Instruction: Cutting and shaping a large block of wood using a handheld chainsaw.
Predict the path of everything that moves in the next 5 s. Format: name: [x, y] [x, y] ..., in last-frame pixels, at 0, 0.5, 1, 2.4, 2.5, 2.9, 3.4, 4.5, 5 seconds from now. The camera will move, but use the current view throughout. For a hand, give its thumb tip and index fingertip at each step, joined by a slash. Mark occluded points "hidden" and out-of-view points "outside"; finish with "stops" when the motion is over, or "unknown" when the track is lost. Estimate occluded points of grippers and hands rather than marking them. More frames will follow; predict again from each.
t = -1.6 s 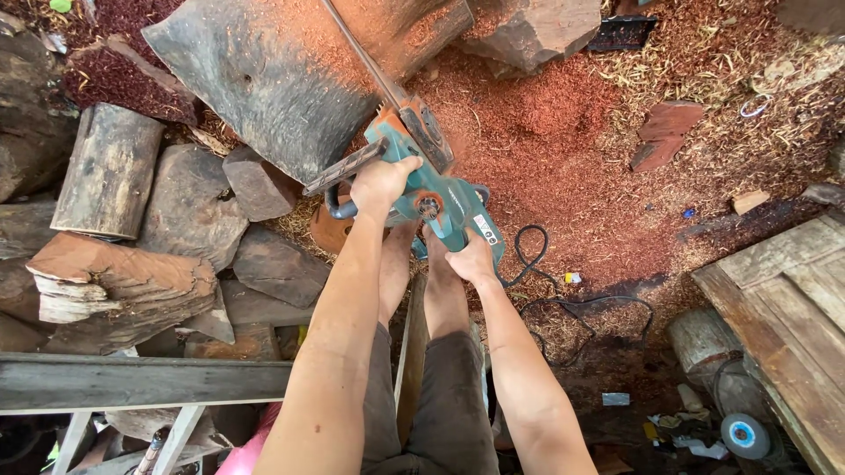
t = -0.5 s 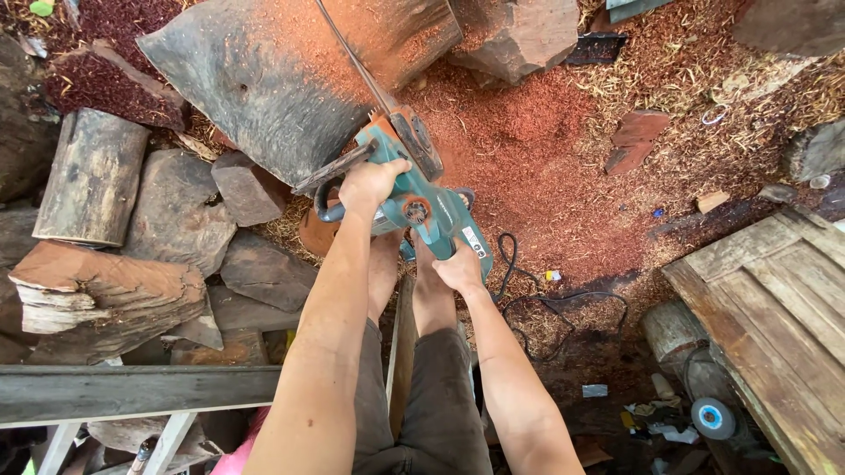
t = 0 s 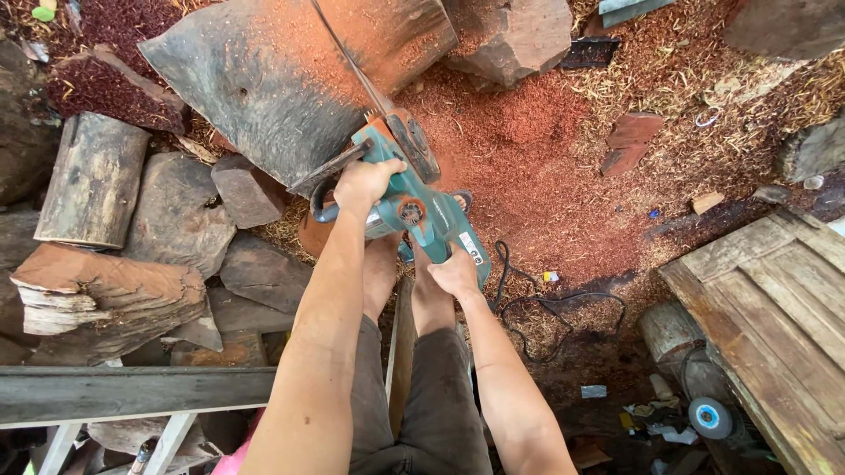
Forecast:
teal electric chainsaw: [408, 178] [409, 182] [402, 184] [407, 186] [406, 187] [405, 183] [406, 183] [427, 150] [406, 133]
left hand: [403, 164]/[383, 184] [405, 170]/[379, 184] [404, 178]/[379, 196] [406, 174]/[381, 189] [404, 174]/[381, 189] [404, 174]/[379, 189] [402, 172]/[378, 187] [422, 153]/[398, 153] [262, 40]/[211, 26]
right hand: [433, 265]/[441, 243] [435, 266]/[442, 247] [437, 252]/[441, 232] [436, 249]/[439, 229] [436, 247]/[440, 226] [425, 239]/[436, 225] [431, 251]/[438, 230] [457, 206]/[478, 184] [401, 79]/[438, 22]

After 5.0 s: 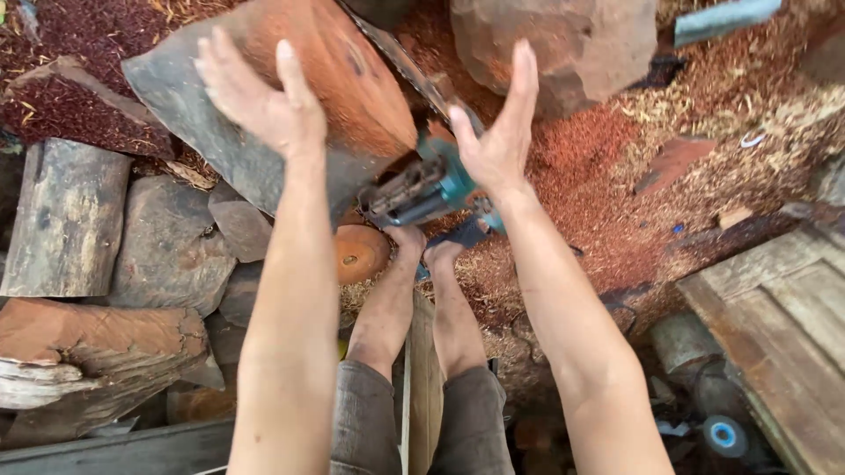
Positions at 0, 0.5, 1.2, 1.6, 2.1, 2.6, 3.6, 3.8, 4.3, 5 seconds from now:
short round log piece with orange face: [383, 11] outside outside outside outside outside outside outside hidden hidden
left hand: [289, 53]/[222, 32] [279, 32]/[232, 18] [296, 31]/[243, 16] [309, 36]/[247, 23] [304, 30]/[239, 18] [299, 29]/[234, 18] [304, 36]/[237, 23] [302, 28]/[235, 18] [315, 22]/[246, 7] [301, 20]/[244, 1]
right hand: [458, 107]/[519, 50] outside unknown

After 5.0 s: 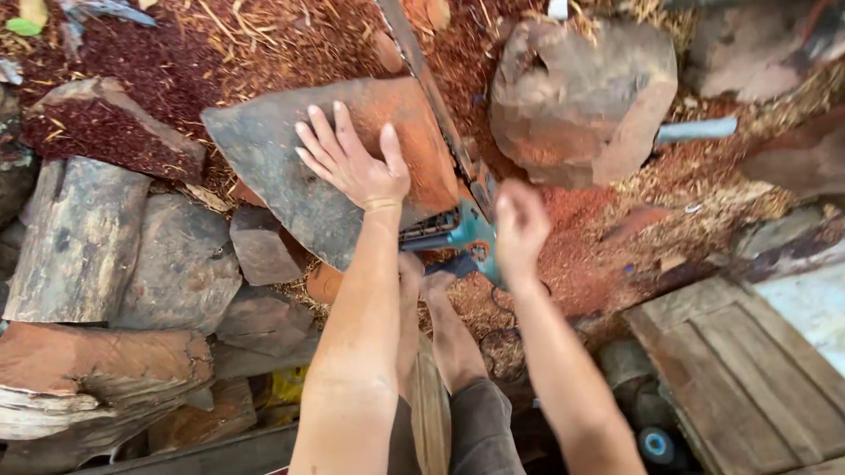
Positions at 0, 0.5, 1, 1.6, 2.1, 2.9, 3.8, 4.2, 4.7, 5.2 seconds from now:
teal electric chainsaw: [469, 218] [458, 231] [574, 342] [579, 294] [558, 297] stops
large flared gray wood block: [337, 158] [337, 158] [337, 158] [325, 207] [349, 212] [448, 279] [417, 265] [413, 212] [401, 218] [391, 235]
left hand: [388, 124]/[338, 102] [333, 183]/[291, 153] [289, 293]/[278, 284] [262, 140]/[227, 110] [274, 184]/[233, 170] [330, 281]/[346, 262] [372, 316]/[352, 288] [386, 275]/[348, 258] [379, 289]/[351, 260] [352, 287]/[345, 274]
right hand: [502, 199]/[502, 188] [439, 249]/[435, 247] [580, 365]/[572, 354] [579, 321]/[572, 317] [395, 277]/[410, 247] [593, 243]/[571, 240] [494, 309]/[512, 253] [484, 245]/[513, 188] [492, 227]/[507, 199] [526, 225]/[527, 210]

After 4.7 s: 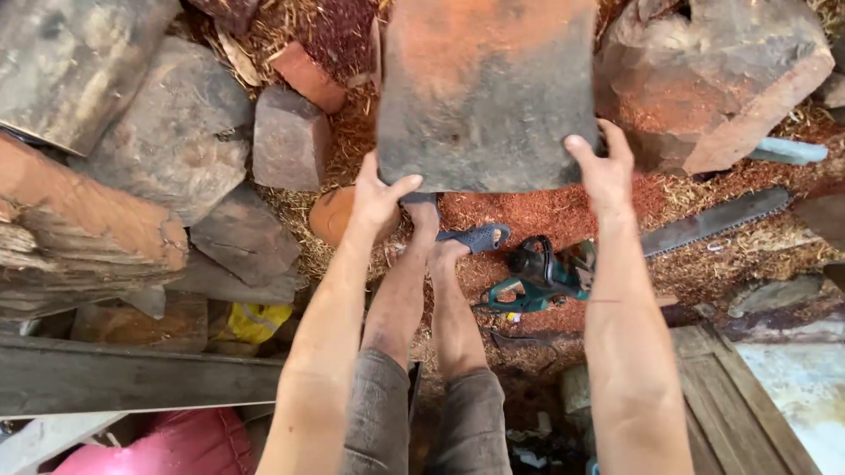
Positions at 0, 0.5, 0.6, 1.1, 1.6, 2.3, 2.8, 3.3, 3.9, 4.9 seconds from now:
large flared gray wood block: [486, 90] [460, 112] [460, 120] [477, 117] stops
round wooden disc with center hole: [338, 216] [338, 216] [338, 216] [338, 216] [363, 222] [421, 268] [474, 147] [459, 140] [460, 120] [460, 120]
left hand: [421, 182]/[390, 150] [383, 180]/[375, 169] [369, 182]/[364, 172] [359, 320]/[347, 317] [348, 226]/[324, 208] [352, 270]/[348, 250] [398, 161]/[397, 141] [378, 160]/[371, 147] [365, 233]/[345, 219] [493, 302]/[490, 284]
right hand: [568, 144]/[588, 120] [595, 160]/[594, 150] [595, 178]/[593, 170] [494, 372]/[491, 368] [486, 402]/[517, 380] [477, 397]/[507, 379] [475, 398]/[504, 381] [474, 384]/[502, 364] [478, 383]/[506, 363] [542, 302]/[532, 302]

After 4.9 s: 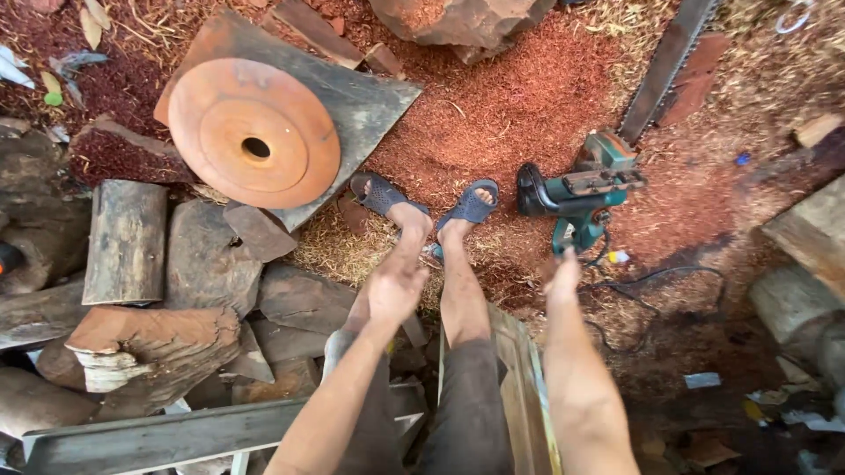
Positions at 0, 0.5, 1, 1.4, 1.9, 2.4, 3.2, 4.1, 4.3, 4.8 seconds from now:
teal electric chainsaw: [597, 178] [611, 204] [534, 276] [439, 265] [406, 226] [404, 222] [406, 221] [404, 220] stops
left hand: [426, 270]/[417, 256] [529, 305]/[518, 280] [561, 327]/[517, 312] [456, 280]/[430, 281] [410, 253]/[392, 247] [409, 247]/[390, 248] [410, 246]/[387, 248] [410, 245]/[389, 251] [407, 244]/[389, 254] [404, 240]/[382, 238]
right hand: [572, 243]/[562, 248] [601, 225]/[603, 211] [545, 323]/[507, 295] [457, 332]/[465, 317] [452, 302]/[466, 274] [456, 295]/[465, 273] [460, 297]/[466, 276] stops

